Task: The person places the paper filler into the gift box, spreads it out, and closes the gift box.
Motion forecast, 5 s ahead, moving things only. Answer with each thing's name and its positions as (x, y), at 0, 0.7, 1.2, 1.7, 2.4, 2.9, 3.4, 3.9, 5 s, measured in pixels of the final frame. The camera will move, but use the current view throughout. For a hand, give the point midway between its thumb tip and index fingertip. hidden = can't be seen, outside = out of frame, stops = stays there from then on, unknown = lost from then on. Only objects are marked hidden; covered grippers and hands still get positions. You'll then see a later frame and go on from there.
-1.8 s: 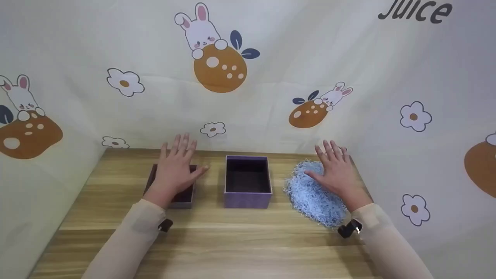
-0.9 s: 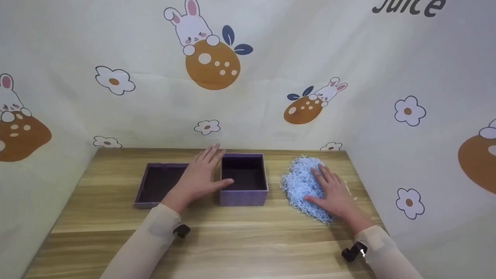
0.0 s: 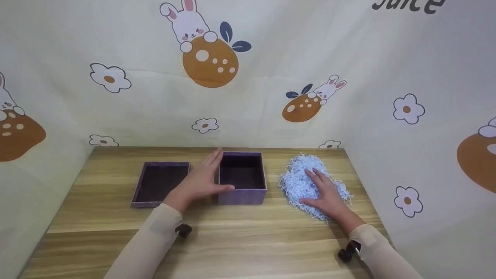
light blue shredded paper filler: (308, 186) (306, 185) (306, 176) (299, 171) (290, 158) (264, 155) (247, 166) (242, 166) (237, 170)
right hand: (299, 187) (304, 184) (309, 173) (304, 167) (292, 154) (266, 153) (248, 163) (234, 174) (231, 177)

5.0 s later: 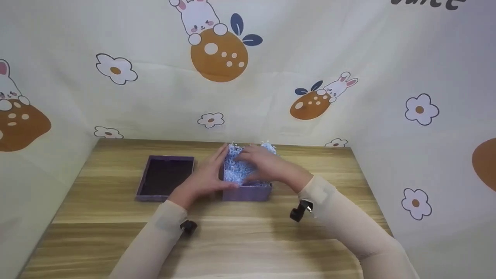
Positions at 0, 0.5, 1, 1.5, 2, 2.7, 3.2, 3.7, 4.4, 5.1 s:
light blue shredded paper filler: (243, 167) (249, 167) (247, 167) (241, 171) (243, 170) (239, 174) (243, 178) (245, 165) (239, 174) (242, 174)
right hand: (236, 174) (259, 170) (249, 169) (237, 175) (240, 172) (233, 174) (233, 178) (227, 185) (232, 176) (240, 172)

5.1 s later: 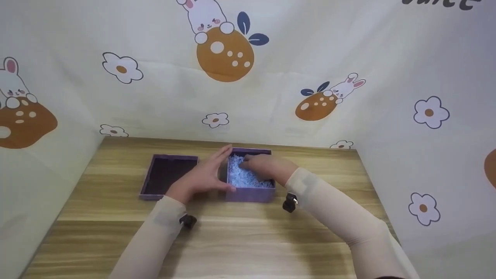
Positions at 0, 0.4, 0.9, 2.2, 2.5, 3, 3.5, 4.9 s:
right hand: (243, 173) (247, 171) (238, 176) (247, 176) (243, 172) (244, 177) (239, 182) (233, 182)

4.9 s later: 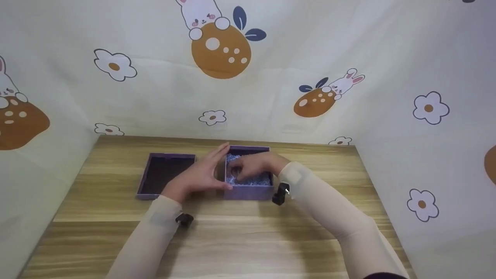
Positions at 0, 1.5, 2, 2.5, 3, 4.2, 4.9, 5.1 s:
light blue shredded paper filler: (248, 177) (245, 174) (244, 175) (241, 166) (249, 174) (246, 174) (242, 167) (241, 167)
right hand: (231, 180) (246, 176) (242, 173) (246, 185) (238, 185) (246, 176) (249, 185) (248, 185)

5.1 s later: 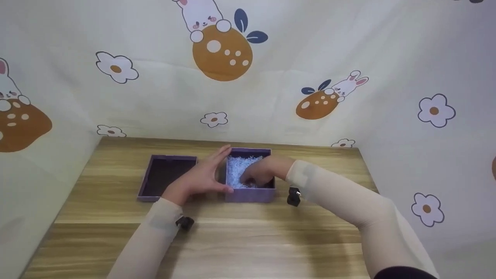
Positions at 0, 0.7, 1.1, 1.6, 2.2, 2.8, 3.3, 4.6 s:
light blue shredded paper filler: (243, 170) (247, 176) stops
purple gift box lid with ribbon bow: (167, 177) (167, 177) (167, 177) (167, 177) (169, 179) (169, 178) (168, 177) (189, 168)
left hand: (230, 171) (229, 171) (229, 171) (219, 165) (159, 174) (149, 185) (147, 183) (169, 178)
right hand: (249, 188) (242, 179) (236, 185) (223, 171) (184, 189) (183, 187) (181, 184) (206, 178)

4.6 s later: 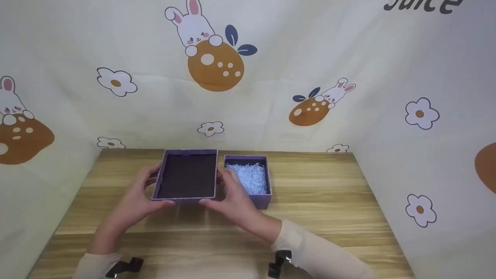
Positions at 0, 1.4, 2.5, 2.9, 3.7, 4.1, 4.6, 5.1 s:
purple gift box lid with ribbon bow: (187, 176) (251, 184) (254, 180) (255, 182) (257, 180) (254, 183) (252, 184) (250, 181)
left hand: (167, 186) (226, 192) (226, 190) (225, 186) (224, 183) (223, 179) (224, 179) (224, 189)
right hand: (203, 185) (269, 194) (271, 191) (274, 185) (275, 185) (276, 178) (271, 183) (270, 190)

